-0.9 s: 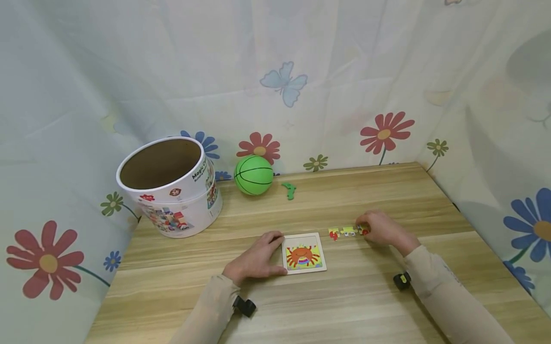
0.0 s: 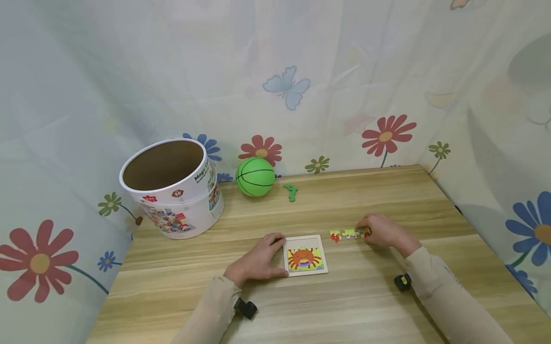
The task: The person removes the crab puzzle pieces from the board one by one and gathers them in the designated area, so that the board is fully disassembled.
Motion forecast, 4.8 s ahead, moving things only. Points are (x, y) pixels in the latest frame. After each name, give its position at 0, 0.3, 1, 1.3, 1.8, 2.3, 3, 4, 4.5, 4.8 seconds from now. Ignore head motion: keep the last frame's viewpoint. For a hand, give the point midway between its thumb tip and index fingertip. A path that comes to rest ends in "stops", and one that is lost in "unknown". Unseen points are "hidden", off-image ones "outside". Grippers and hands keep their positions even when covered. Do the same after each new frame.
right hand: (354, 232) (354, 231) (343, 227) (336, 226) (321, 229) (306, 234) (294, 241) (286, 252) stops

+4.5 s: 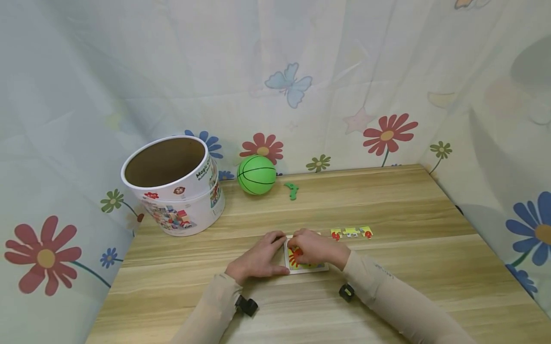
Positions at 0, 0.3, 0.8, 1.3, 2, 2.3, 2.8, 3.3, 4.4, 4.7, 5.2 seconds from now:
puzzle piece with crab's left legs: (294, 252) (294, 252) (294, 251) (295, 249) (295, 248) (296, 248) (299, 247) (306, 242) (324, 239) (329, 240) (333, 244)
right hand: (288, 253) (288, 253) (287, 251) (288, 250) (288, 247) (287, 247) (288, 247) (295, 243) (314, 240) (317, 242) (323, 243)

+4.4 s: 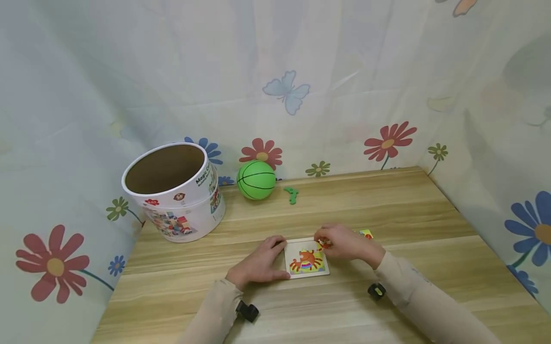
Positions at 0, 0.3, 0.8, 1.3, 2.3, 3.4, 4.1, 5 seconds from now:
puzzle piece with crab's left legs: (324, 243) (328, 244) (333, 247) (339, 250) (341, 253) (341, 252) (340, 252) hidden
right hand: (313, 243) (317, 245) (323, 247) (330, 250) (334, 253) (334, 252) (330, 251) (311, 247)

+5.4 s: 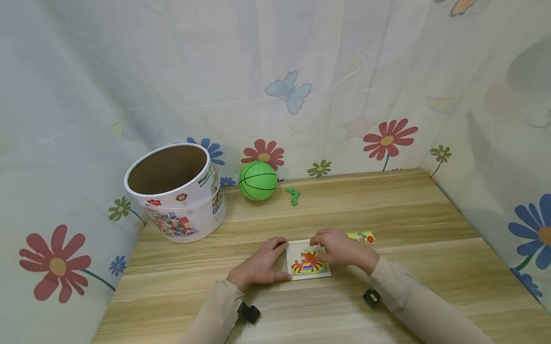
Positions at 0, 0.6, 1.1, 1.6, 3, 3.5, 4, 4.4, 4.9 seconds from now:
right hand: (307, 250) (299, 252) (297, 257) (297, 259) (297, 257) (296, 256) (296, 256) (298, 254) (304, 251)

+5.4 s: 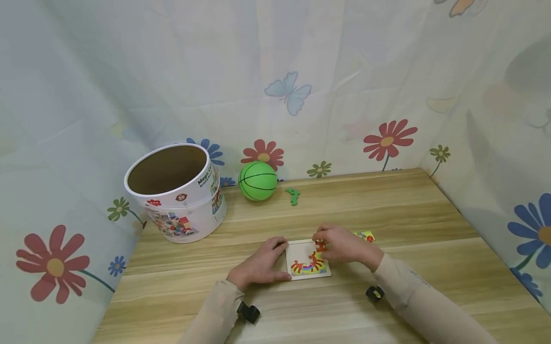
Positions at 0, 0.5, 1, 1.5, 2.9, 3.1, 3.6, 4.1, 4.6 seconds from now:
puzzle piece with orange crab body: (320, 246) (329, 244) (340, 244) (348, 245) (356, 252) stops
right hand: (311, 246) (319, 244) (330, 244) (337, 247) (347, 251) stops

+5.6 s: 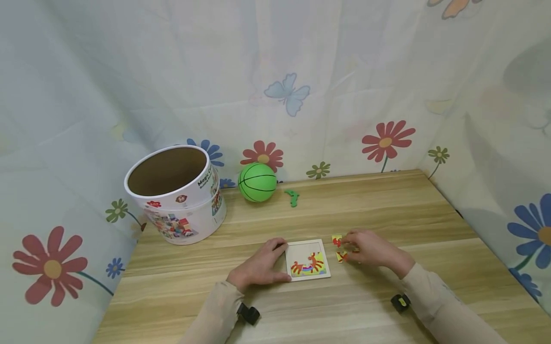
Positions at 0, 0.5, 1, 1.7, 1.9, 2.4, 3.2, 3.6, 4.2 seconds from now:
right hand: (336, 249) (329, 245) (320, 246) (310, 253) stops

